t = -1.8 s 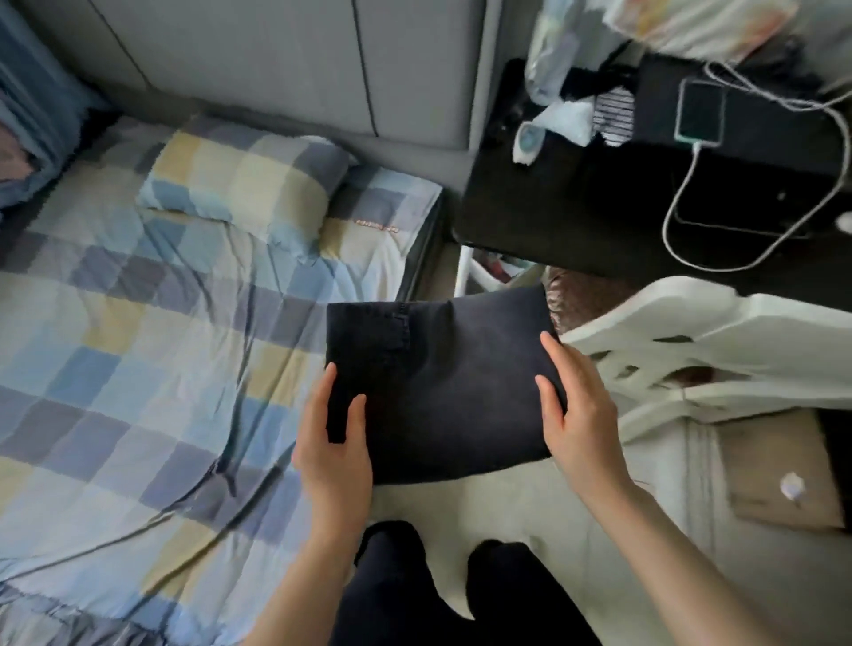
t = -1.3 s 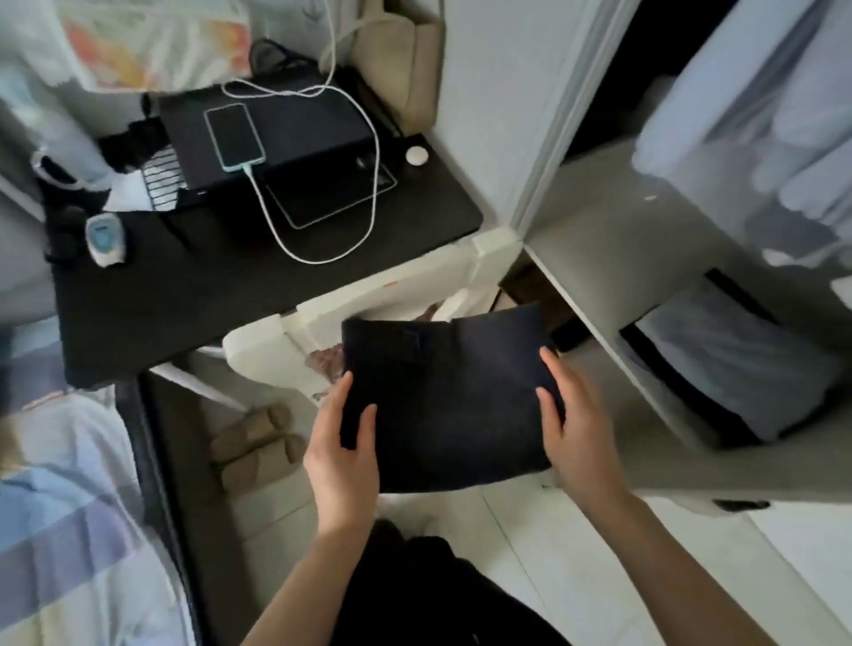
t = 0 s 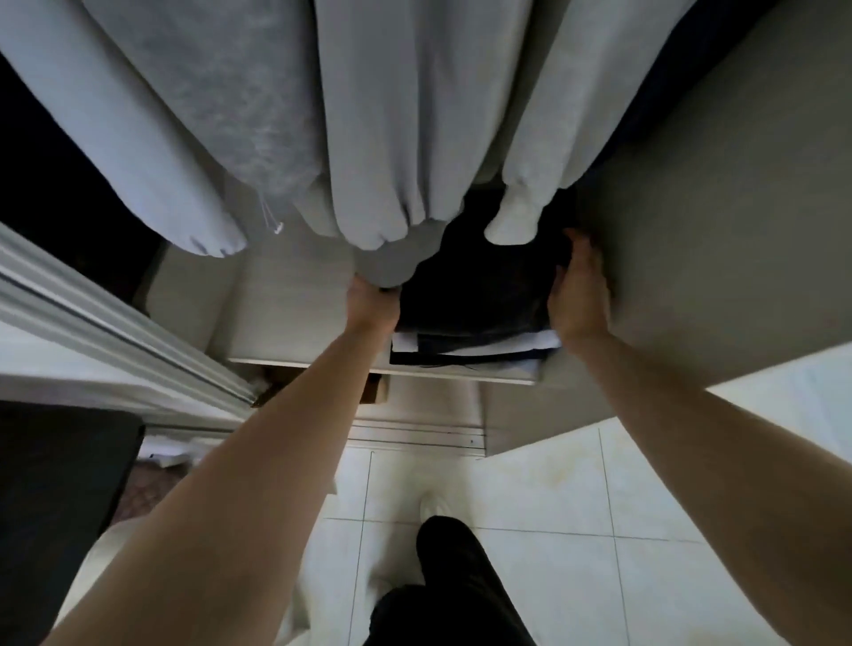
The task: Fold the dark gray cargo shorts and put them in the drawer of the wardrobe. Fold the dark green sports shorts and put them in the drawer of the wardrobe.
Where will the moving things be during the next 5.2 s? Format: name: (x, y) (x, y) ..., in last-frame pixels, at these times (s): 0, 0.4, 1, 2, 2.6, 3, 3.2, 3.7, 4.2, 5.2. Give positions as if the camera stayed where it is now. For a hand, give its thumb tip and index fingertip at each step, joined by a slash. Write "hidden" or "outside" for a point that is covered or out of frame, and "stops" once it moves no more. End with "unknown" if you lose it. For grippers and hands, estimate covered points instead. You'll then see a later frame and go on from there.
dark gray cargo shorts: (479, 277) (475, 292) (476, 304) (532, 443) hidden hidden hidden hidden hidden hidden
left hand: (398, 286)/(386, 265) (407, 363)/(405, 312) (398, 394)/(401, 340) outside outside unknown
right hand: (560, 272)/(570, 231) (540, 340)/(535, 284) (538, 372)/(537, 317) outside outside unknown

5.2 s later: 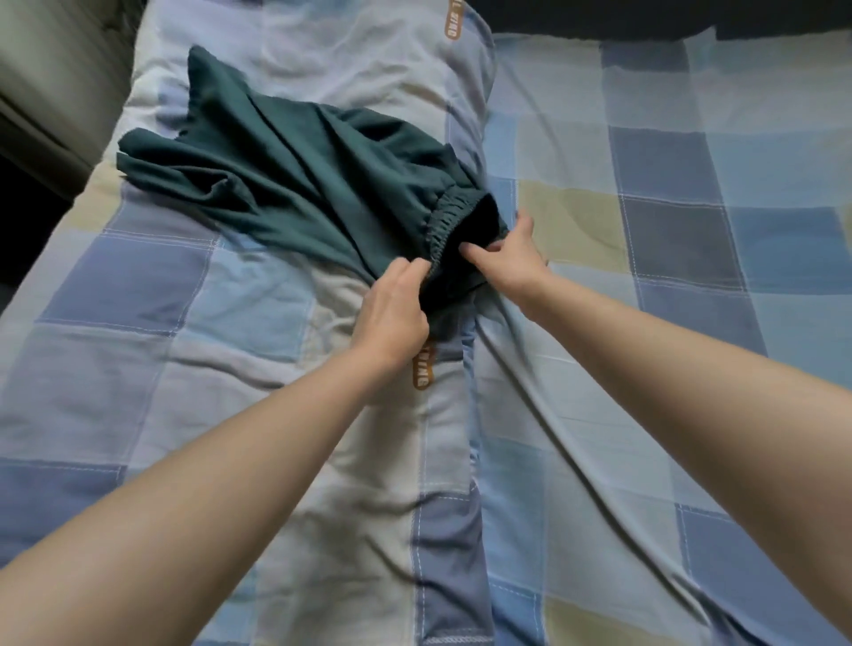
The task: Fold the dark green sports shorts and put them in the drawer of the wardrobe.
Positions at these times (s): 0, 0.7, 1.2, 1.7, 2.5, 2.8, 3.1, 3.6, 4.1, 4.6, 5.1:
dark green sports shorts: (319, 180) (146, 622) hidden hidden hidden hidden hidden hidden hidden hidden outside
left hand: (404, 306)/(424, 274) outside unknown
right hand: (464, 244)/(520, 209) outside unknown

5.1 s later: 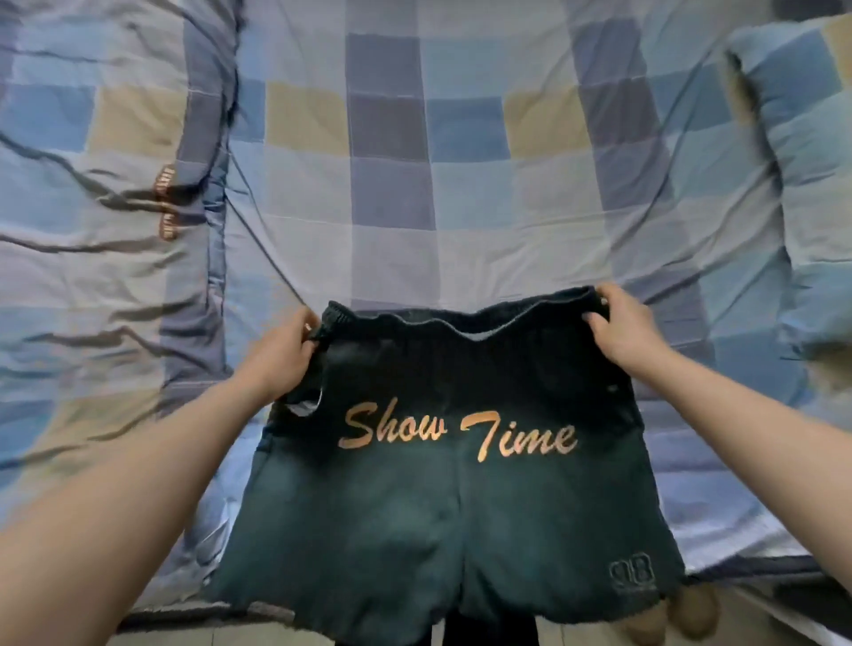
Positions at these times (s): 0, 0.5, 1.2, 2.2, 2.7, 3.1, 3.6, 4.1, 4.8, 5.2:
dark green sports shorts: (455, 459) (448, 371) (437, 316) (432, 319) (410, 336) (382, 339) (371, 337) (361, 325) (390, 330) (385, 337)
left hand: (310, 342)/(314, 332) (290, 203)/(298, 192) (411, 412)/(400, 359) (545, 379)/(547, 383) (447, 406)/(445, 416) (287, 423)/(284, 430) (243, 411)/(243, 411) (261, 403)/(254, 420) (301, 463)/(301, 466) (296, 472)/(303, 466)
right hand: (591, 310)/(596, 293) (566, 182)/(572, 179) (604, 352)/(621, 354) (568, 277)/(563, 280) (496, 208)/(504, 215) (362, 189)/(368, 197) (287, 183)/(302, 179) (453, 353)/(443, 365) (473, 381)/(464, 385) (476, 456)/(474, 463)

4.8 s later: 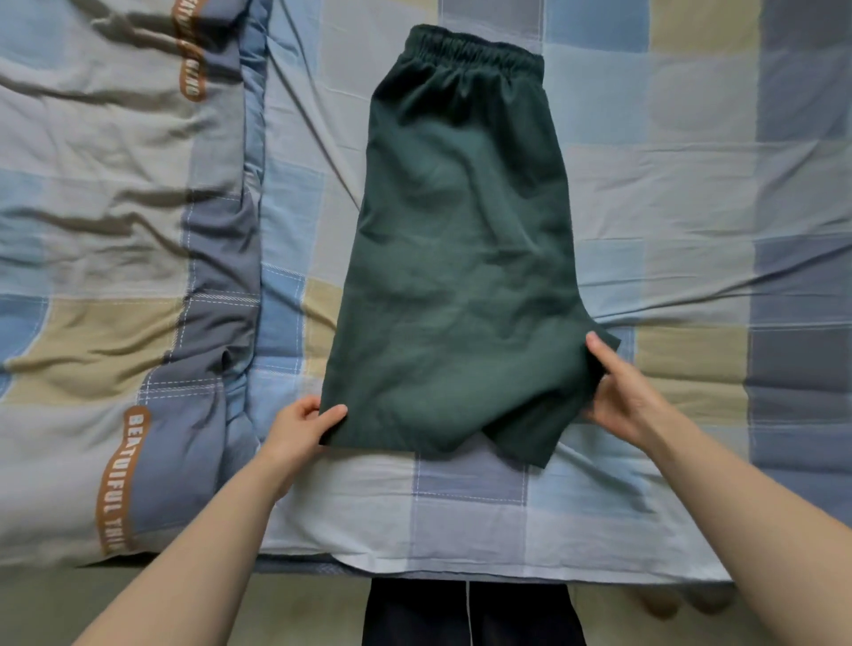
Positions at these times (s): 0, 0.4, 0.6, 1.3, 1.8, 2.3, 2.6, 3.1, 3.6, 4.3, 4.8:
dark green sports shorts: (463, 260) (460, 268) (461, 270) (456, 267) (440, 267) (442, 261) (456, 215) (460, 205) (460, 289) (463, 302) (462, 313)
left hand: (343, 408)/(343, 411) (340, 419)/(347, 411) (333, 436)/(317, 389) (591, 393)/(556, 379) (447, 379)/(452, 379) (349, 343)/(387, 340) (377, 307)/(396, 298) (340, 296)/(350, 304) (318, 389)/(320, 364) (362, 347)/(404, 344) (369, 327)/(372, 329)
right hand: (576, 339)/(555, 342) (566, 430)/(557, 436) (604, 472)/(608, 475) (551, 345)/(573, 355) (554, 369)/(497, 357) (511, 398)/(493, 358) (548, 277)/(538, 316) (543, 304)/(540, 285) (632, 378)/(608, 355) (577, 358)/(519, 352) (567, 313)/(558, 318)

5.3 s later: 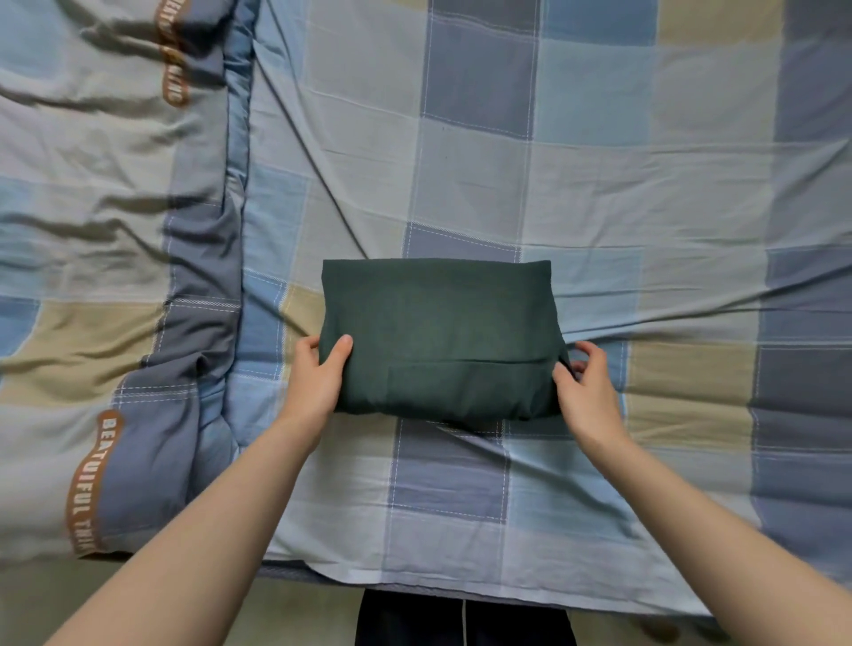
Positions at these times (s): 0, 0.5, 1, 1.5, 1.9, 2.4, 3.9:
dark green sports shorts: (442, 340) (461, 378) hidden hidden hidden hidden hidden
left hand: (347, 336)/(332, 334) (367, 383)/(365, 371) unknown
right hand: (555, 363)/(570, 345) (567, 370)/(556, 360) unknown

